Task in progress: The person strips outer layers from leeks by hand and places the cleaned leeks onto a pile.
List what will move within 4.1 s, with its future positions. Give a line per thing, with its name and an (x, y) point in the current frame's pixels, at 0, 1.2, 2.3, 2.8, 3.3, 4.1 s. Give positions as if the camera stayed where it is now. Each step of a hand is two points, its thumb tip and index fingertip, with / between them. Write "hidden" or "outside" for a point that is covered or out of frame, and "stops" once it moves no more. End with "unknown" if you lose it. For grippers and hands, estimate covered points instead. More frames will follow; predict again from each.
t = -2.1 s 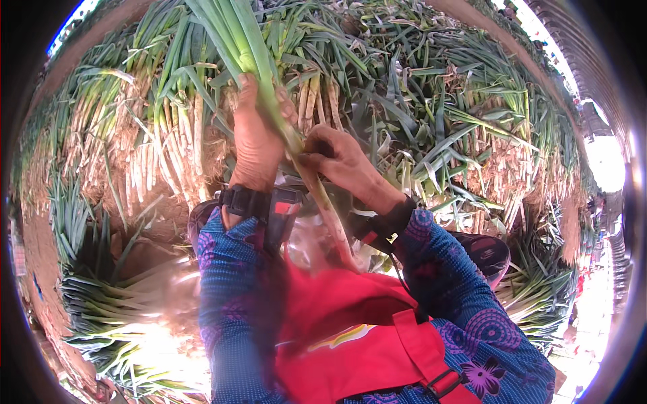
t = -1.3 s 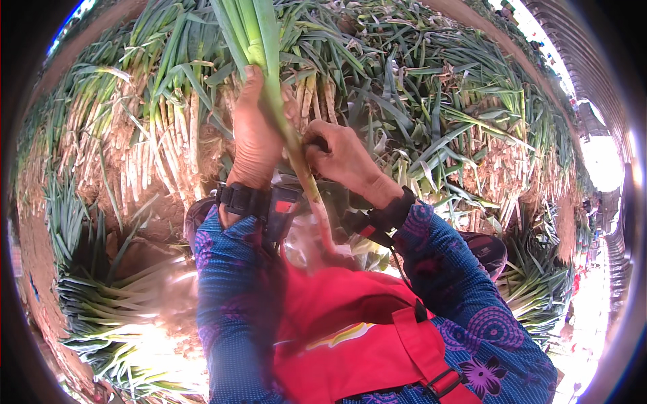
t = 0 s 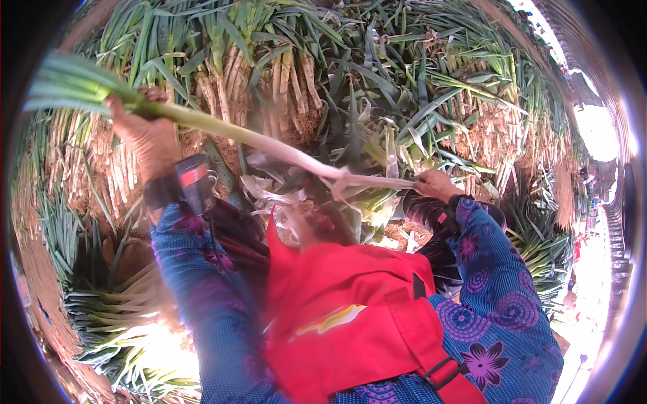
long leek with white stalk: (197, 120) (191, 150) (420, 134) (451, 132) (459, 136) (450, 134)
left hand: (111, 92)/(132, 85) (91, 157)/(99, 150) (414, 143)/(413, 148) (407, 153)/(406, 146) (410, 158)/(407, 157) (400, 153)/(401, 153)
right hand: (412, 186)/(418, 185) (447, 145)/(435, 143) (456, 77)/(425, 72) (513, 104)/(496, 86) (522, 107)/(504, 92) (512, 100)/(491, 89)

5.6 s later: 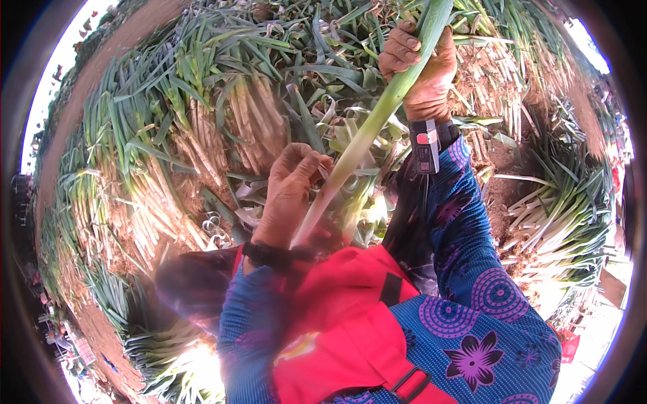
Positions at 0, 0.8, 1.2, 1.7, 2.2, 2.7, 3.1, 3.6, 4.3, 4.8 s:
long leek with white stalk: (375, 121) (382, 130) (406, 118) (383, 103) (384, 102) (382, 110) (381, 111) stops
left hand: (316, 157)/(316, 157) (280, 210)/(276, 210) (210, 228)/(204, 231) (326, 160)/(319, 139) (318, 160)/(308, 154) (317, 166)/(314, 160) (321, 169)/(319, 168) (303, 166)/(301, 164) (321, 164)/(317, 164) (285, 153)/(287, 156)
right hand: (451, 30)/(412, 28) (469, 33)/(431, 31) (523, 64)/(501, 55) (473, 47)/(446, 37) (473, 46)/(446, 35) (469, 42)/(442, 33) (460, 40)/(434, 35) (459, 42)/(436, 37) (461, 39)/(430, 31) (458, 42)/(431, 34)

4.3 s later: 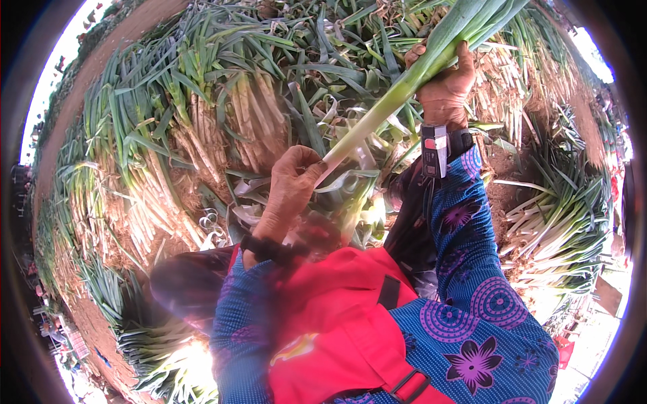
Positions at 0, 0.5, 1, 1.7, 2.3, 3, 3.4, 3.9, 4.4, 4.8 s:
long leek with white stalk: (379, 114) (378, 113) (377, 114) (369, 94) (353, 105) (348, 109) (323, 130) (231, 225) (120, 328) (175, 380)
left hand: (322, 164)/(318, 163) (286, 151)/(288, 154) (222, 175)/(220, 177) (256, 154)/(229, 119) (357, 116)/(340, 111) (270, 199)/(257, 180) (255, 220)/(245, 201) (230, 296)/(218, 293) (209, 366)/(213, 358) (204, 359)/(209, 364)
right hand: (468, 44)/(437, 34) (464, 47)/(437, 37) (474, 49)/(445, 37) (465, 58)/(436, 44) (425, 54)/(401, 52) (441, 55)/(416, 47) (440, 50)/(412, 40) (353, 35)/(328, 33) (53, 336)/(60, 333) (110, 234)/(110, 239)

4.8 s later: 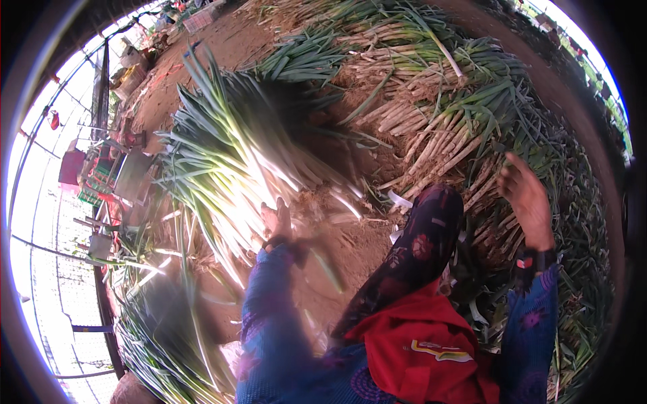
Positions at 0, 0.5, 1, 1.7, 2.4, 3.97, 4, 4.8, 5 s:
leek with dirty brown stalk: hidden (499, 180) (499, 180) (499, 180) (527, 196) (541, 267) (542, 270) (536, 270) (535, 273)
left hand: (290, 197)/(276, 199) (497, 162)/(496, 149) (529, 186)/(528, 181) (520, 164)/(518, 163) (521, 189)/(520, 186) (557, 240)/(555, 236) (557, 241)/(556, 236) (533, 264)/(533, 263) (538, 242)/(534, 248)
right hand: (528, 176)/(514, 162) (514, 295)/(512, 292) (508, 262)/(504, 259) (479, 208)/(472, 208) (519, 232)/(512, 231) (507, 343)/(509, 332) (507, 343)/(510, 332) (519, 323)/(513, 319) (517, 336)/(511, 327)

